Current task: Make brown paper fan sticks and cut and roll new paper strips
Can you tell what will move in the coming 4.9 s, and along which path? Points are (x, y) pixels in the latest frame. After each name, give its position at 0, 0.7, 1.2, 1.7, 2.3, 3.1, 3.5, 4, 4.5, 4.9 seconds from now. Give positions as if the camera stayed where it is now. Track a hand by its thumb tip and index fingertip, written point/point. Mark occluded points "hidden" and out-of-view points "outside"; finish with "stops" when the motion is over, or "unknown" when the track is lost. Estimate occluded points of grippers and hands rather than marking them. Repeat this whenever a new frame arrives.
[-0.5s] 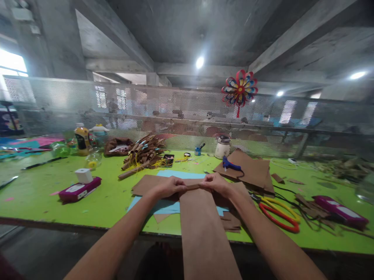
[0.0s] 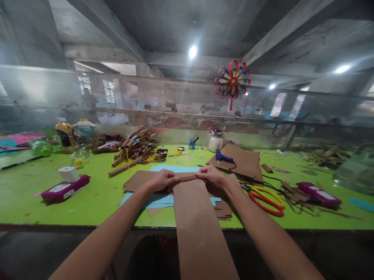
long brown paper strip with pleated end: (198, 221) (197, 219) (190, 212) (231, 188) (183, 235) (186, 234) (186, 229) (186, 236) (189, 227) (198, 226)
left hand: (183, 179)/(175, 186) (179, 178)/(174, 182) (182, 179)/(181, 186) (176, 167)/(180, 175) (183, 187)/(179, 189) (185, 187)/(184, 188) (179, 188)/(180, 189) (173, 189)/(176, 190) (181, 184)/(180, 187) (183, 175)/(178, 185)
right hand: (196, 176)/(201, 180) (199, 168)/(196, 168) (191, 183)/(188, 178) (191, 174)/(188, 170) (194, 185)/(192, 188) (190, 188)/(191, 189) (199, 188)/(197, 188) (203, 190)/(200, 191) (201, 181)/(199, 181) (199, 177)/(197, 179)

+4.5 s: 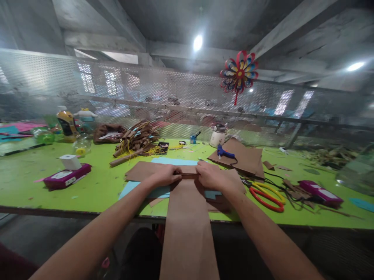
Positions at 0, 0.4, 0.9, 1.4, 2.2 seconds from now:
long brown paper strip with pleated end: (188, 218) (197, 217) (193, 217) stops
left hand: (181, 177)/(180, 180) (183, 168)/(178, 177) (187, 175)/(183, 179) (187, 177)/(184, 180) (187, 179)/(185, 181)
right hand: (202, 175)/(200, 175) (200, 171)/(197, 173) (198, 175)/(192, 167) (190, 173)/(199, 178) (188, 173)/(193, 180)

